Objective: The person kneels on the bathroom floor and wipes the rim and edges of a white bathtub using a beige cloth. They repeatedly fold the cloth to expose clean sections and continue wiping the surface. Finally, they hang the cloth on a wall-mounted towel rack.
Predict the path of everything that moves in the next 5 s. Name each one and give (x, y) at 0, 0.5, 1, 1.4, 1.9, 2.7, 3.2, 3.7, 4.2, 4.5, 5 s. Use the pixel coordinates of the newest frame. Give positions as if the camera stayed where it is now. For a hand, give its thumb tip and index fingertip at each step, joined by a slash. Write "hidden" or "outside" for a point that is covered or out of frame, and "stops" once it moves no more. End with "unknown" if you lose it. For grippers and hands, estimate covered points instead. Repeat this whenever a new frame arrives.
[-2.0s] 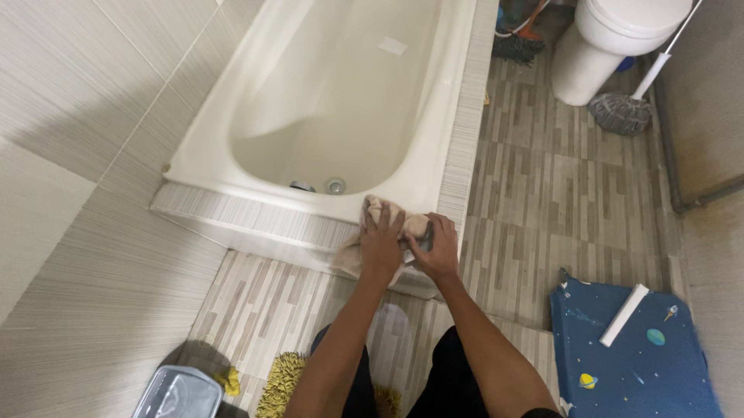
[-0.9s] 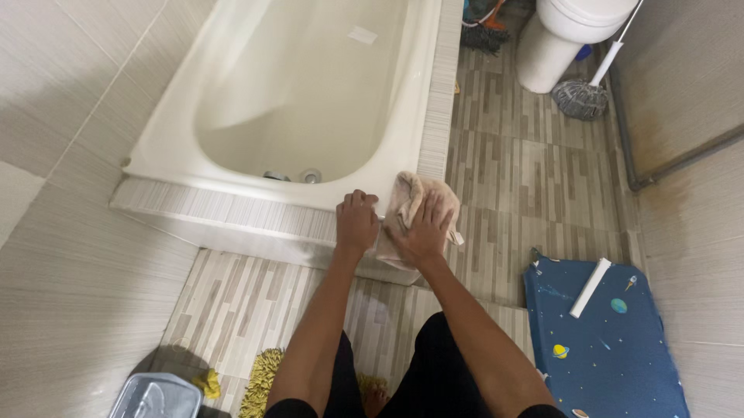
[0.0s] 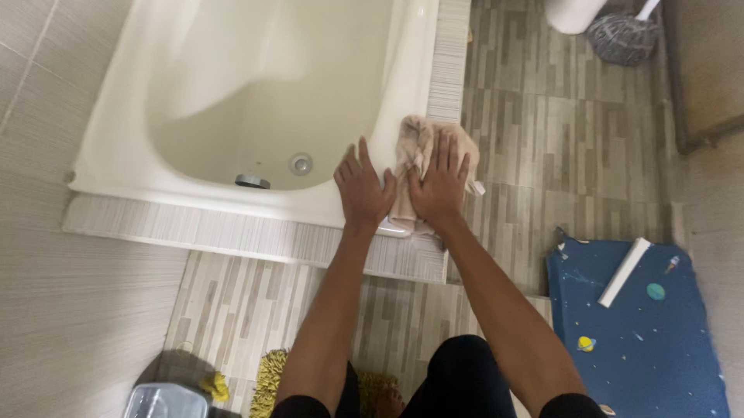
beige cloth: (432, 163) (438, 116) (436, 94) (436, 85) (437, 58) (438, 69) (436, 94) (432, 137) (428, 194) (427, 197) (430, 203)
left hand: (387, 173)/(363, 142) (399, 156)/(398, 128) (396, 133)/(394, 108) (394, 133)/(391, 108) (393, 131)/(388, 101) (395, 129)/(389, 98) (394, 128)/(388, 101) (392, 131)/(388, 104) (391, 131)/(387, 104) (389, 133)/(385, 106) (389, 148)/(385, 122)
right hand: (410, 169)/(439, 137) (415, 124)/(442, 95) (413, 98)/(440, 71) (412, 90)/(438, 63) (413, 62)/(439, 33) (425, 81)/(439, 54) (425, 106)/(436, 82) (415, 153)/(430, 123) (409, 216)/(418, 193) (407, 218)/(418, 198) (404, 219)/(423, 194)

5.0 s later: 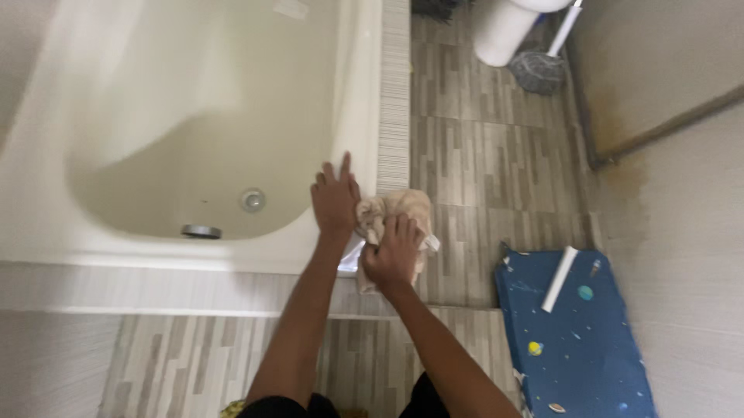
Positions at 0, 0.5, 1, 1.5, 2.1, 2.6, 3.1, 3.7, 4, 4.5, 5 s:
beige cloth: (395, 228) (393, 224) (393, 210) (393, 183) (395, 176) (395, 159) (396, 204) (390, 240) (390, 238) (392, 204) (393, 159)
left hand: (351, 176)/(345, 152) (351, 213)/(342, 184) (350, 208)/(341, 182) (347, 205)/(337, 178) stops
right hand: (372, 245)/(388, 220) (374, 241)/(388, 221) (375, 222)/(389, 201) (373, 193)/(388, 174) (376, 186)/(388, 165) (378, 162)/(387, 145) (377, 215)/(393, 191) (383, 252)/(387, 224) (381, 238)/(388, 211) (381, 192)/(393, 180) (381, 145)/(393, 141)

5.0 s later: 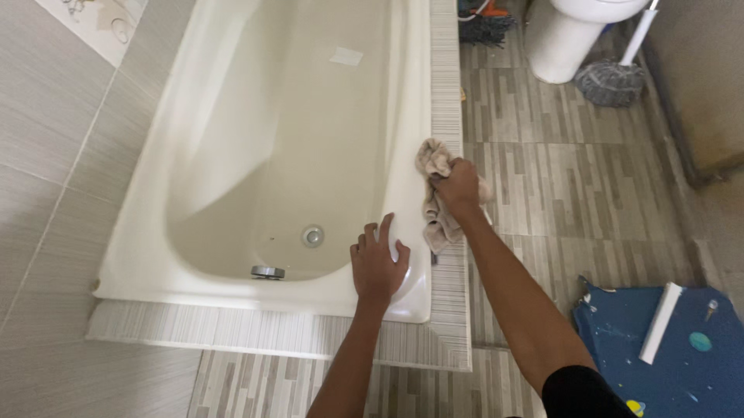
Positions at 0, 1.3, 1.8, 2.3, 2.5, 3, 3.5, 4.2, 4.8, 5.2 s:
beige cloth: (445, 192) (443, 295) (444, 263) (446, 191) (449, 170) (449, 145) (449, 246) (440, 232) (438, 235) (444, 294)
right hand: (432, 178)/(445, 172) (435, 300)/(439, 266) (428, 265)/(440, 225) (433, 187)/(445, 166) (436, 164)/(449, 143) (433, 144)/(443, 116) (443, 255)/(449, 218) (412, 232)/(415, 198) (409, 253)/(411, 213) (398, 330)/(417, 268)

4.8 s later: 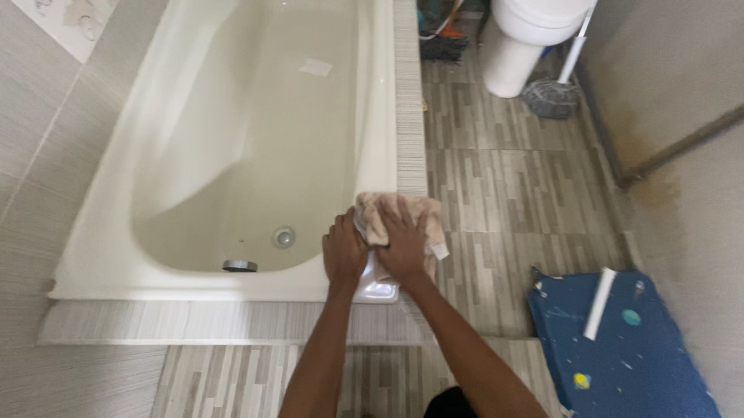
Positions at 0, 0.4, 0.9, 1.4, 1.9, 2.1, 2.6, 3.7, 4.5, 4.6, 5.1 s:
beige cloth: (400, 226) (404, 279) (407, 286) (388, 301) (364, 379) (376, 404) outside outside outside outside outside
left hand: (356, 230)/(351, 208) (370, 241)/(357, 219) (377, 274)/(367, 245) (368, 298)/(357, 275) (383, 377)/(358, 317) (374, 395)/(353, 323) outside/(367, 383) outside outside outside unknown
right hand: (373, 243)/(376, 206) (362, 313)/(380, 256) (369, 310)/(378, 257) (394, 279)/(398, 257) (398, 358)/(366, 342) (396, 400)/(388, 346) outside/(424, 371) (661, 380)/(653, 326) outside outside outside

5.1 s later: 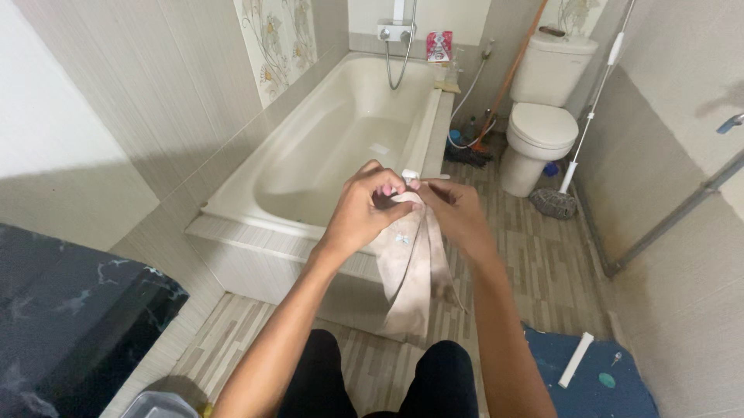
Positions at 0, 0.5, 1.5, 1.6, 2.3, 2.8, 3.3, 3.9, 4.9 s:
beige cloth: (412, 261) (422, 233) (373, 233) (377, 230) (427, 204) (400, 210) (409, 210) (415, 203) (393, 262)
left hand: (413, 205)/(401, 193) (418, 216)/(397, 206) (367, 147)/(338, 126) (366, 146)/(334, 129) (394, 176)/(384, 147) (368, 173)/(363, 159) (367, 180)/(373, 168) (371, 181)/(369, 166) (367, 252)/(375, 236)
right hand: (420, 183)/(415, 186) (453, 170)/(448, 165) (410, 227)/(408, 218) (432, 206)/(413, 198) (469, 185)/(491, 164) (443, 201)/(450, 160) (445, 196)/(451, 174) (460, 177)/(464, 166) (416, 262)/(435, 244)

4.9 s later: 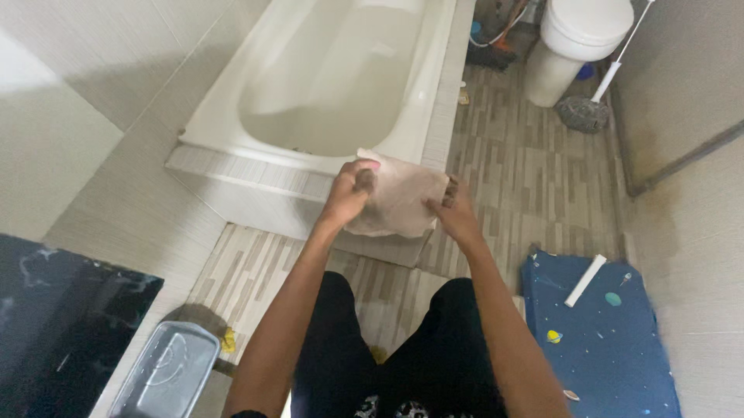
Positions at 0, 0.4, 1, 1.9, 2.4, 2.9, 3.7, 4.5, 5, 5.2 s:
beige cloth: (398, 197) (382, 187) (359, 177) (393, 154) (405, 138) (413, 152) (409, 150) (379, 165) (327, 174) (355, 171)
left hand: (366, 186)/(377, 166) (366, 196)/(369, 162) (382, 195)/(368, 168) (409, 173)/(413, 153) (423, 149)/(426, 129) (427, 174)/(433, 162) (423, 170)/(425, 158) (387, 188)/(388, 174) (351, 174)/(340, 159) (373, 189)/(370, 173)
right hand: (425, 197)/(449, 173) (421, 206)/(425, 195) (417, 194)/(426, 174) (418, 185)/(424, 170) (417, 185)/(422, 169) (416, 189)/(424, 175) (416, 191)/(424, 175) (417, 187)/(421, 169) (409, 190)/(419, 171) (410, 188)/(421, 170)

